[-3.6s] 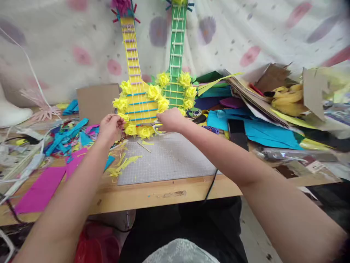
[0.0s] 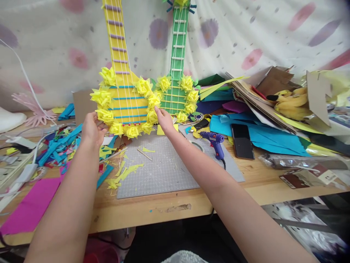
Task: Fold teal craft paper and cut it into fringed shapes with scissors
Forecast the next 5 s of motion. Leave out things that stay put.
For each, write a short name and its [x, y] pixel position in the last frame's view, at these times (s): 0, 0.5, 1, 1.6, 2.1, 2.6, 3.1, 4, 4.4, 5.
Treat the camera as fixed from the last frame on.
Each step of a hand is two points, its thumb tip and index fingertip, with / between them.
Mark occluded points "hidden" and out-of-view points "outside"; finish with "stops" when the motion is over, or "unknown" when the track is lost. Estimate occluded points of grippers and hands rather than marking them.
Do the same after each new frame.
yellow paper guitar with flowers: [124, 82] [125, 85] [127, 92] stops
small creased teal paper piece: hidden hidden hidden hidden [83, 129] [93, 121] [160, 147] [163, 148] stops
left hand: [97, 114]/[101, 113] [104, 115]/[107, 113] [116, 129]/[110, 124] [136, 146]/[133, 152] [97, 135]/[96, 136] [95, 120]/[89, 120] [166, 143]/[160, 141] [164, 146]/[158, 147] [163, 145]/[158, 147] [158, 142]/[156, 142]
right hand: [155, 106]/[153, 111] [153, 107]/[157, 108] [161, 130]/[162, 125] [178, 139]/[177, 143] [178, 139]/[179, 144] [178, 139]/[179, 144] [161, 150]/[162, 145] [167, 146]/[168, 144] [168, 141]/[172, 144] [169, 141]/[170, 143]

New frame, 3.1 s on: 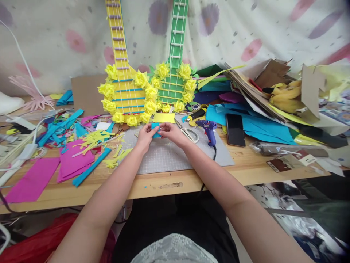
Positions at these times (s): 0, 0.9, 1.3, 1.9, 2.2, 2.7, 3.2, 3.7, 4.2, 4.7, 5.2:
left hand: [161, 127]/[156, 126] [160, 130]/[154, 131] [159, 129]/[154, 132] [154, 127]/[152, 128] [156, 130]/[154, 128] [157, 130]/[154, 128] [152, 128]/[150, 127] [153, 129]/[152, 127] [152, 129]/[153, 126] [153, 129]/[153, 125] [166, 126]/[169, 119]
right hand: [156, 133]/[158, 129] [162, 131]/[164, 129] [163, 125]/[168, 129] [165, 126]/[166, 129] [165, 129]/[165, 130] [167, 127]/[167, 128] [166, 128]/[167, 129] [209, 109]/[213, 103] unknown

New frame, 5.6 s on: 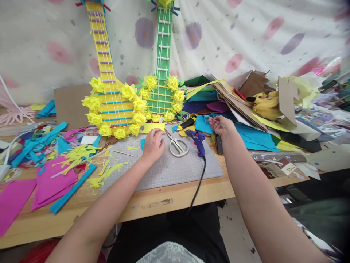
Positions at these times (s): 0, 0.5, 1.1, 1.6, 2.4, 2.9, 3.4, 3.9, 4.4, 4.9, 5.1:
large pleated teal paper sheet: [47, 110] [47, 110] [44, 109] [38, 104] [138, 134] [152, 145] [152, 147] [150, 144] [147, 138] [147, 140] [139, 137]
left hand: [161, 140]/[165, 134] [132, 142]/[137, 136] [52, 122]/[52, 119] [42, 120]/[34, 113] [128, 137]/[117, 135] [152, 150]/[153, 143] [151, 146]/[153, 143] [148, 146]/[147, 140] [131, 136]/[131, 133] [129, 136]/[126, 133] [118, 135]/[111, 132]
right hand: [215, 117]/[215, 116] [133, 137]/[137, 142] [92, 144]/[98, 149] [94, 142]/[99, 149] [132, 135]/[137, 131] [150, 141]/[153, 134] [149, 139]/[155, 133] [151, 139]/[154, 135] [161, 131]/[163, 133] [166, 129]/[167, 128] [166, 129]/[167, 129]

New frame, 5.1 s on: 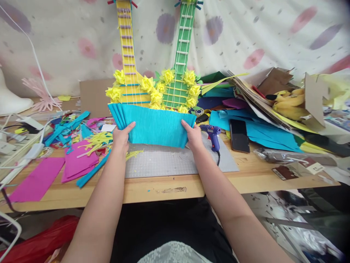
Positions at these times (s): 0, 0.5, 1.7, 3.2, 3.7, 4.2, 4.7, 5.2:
large pleated teal paper sheet: [155, 126] [157, 127] [161, 131] [156, 133] [152, 138] [157, 124] [160, 137] [156, 141]
left hand: [136, 123]/[129, 120] [146, 127]/[138, 123] [149, 131]/[147, 124] [154, 137]/[152, 122] [147, 134]/[153, 128] [148, 119]/[148, 113] [158, 131]/[153, 129] [152, 131]/[148, 128]
right hand: [182, 120]/[182, 121] [176, 122]/[178, 121] [170, 128]/[173, 124] [165, 130]/[170, 115] [159, 135]/[161, 124] [164, 126]/[169, 119] [166, 135]/[169, 126] [192, 144]/[192, 139]

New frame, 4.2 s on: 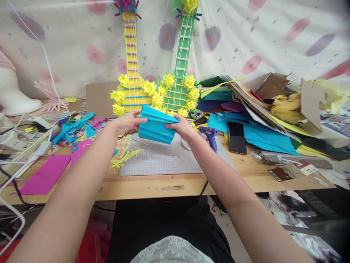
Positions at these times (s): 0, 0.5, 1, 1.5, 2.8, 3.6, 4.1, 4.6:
large pleated teal paper sheet: [157, 125] [160, 138] [157, 141] [152, 133] [155, 135] [153, 137] [157, 140] [157, 139]
white-handled scissors: [186, 143] [186, 140] [187, 138] [190, 136] hidden [191, 134] [183, 133] [183, 132]
left hand: [149, 120]/[149, 115] [158, 131]/[154, 130] [152, 131]/[149, 129] [147, 125]/[143, 122] [152, 124]/[149, 122] [150, 127]/[146, 126] [153, 129]/[150, 126] [153, 129]/[149, 122]
right hand: [164, 127]/[169, 121] [166, 135]/[169, 127] [191, 145]/[191, 140] [192, 141]/[192, 144] unknown

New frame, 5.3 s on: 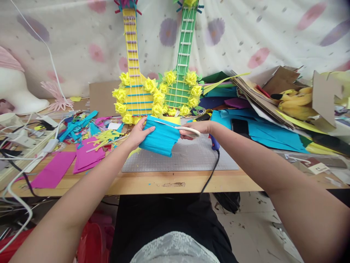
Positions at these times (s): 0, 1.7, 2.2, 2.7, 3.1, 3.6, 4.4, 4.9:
large pleated teal paper sheet: [160, 136] hidden [153, 126] [172, 127] [185, 117] [185, 118] [180, 123] [170, 133]
pleated teal paper offcut: hidden hidden [172, 135] [170, 134] [168, 133] [149, 117] [95, 119] [95, 119]
white-handled scissors: [179, 128] [179, 127] [193, 139] [193, 146] stops
right hand: [178, 133]/[184, 140] [178, 130]/[187, 135] [191, 143]/[197, 142] [178, 125]/[182, 119] [190, 121]/[190, 118] [191, 122]/[188, 119] [186, 124]/[187, 118] [181, 129]/[181, 125]

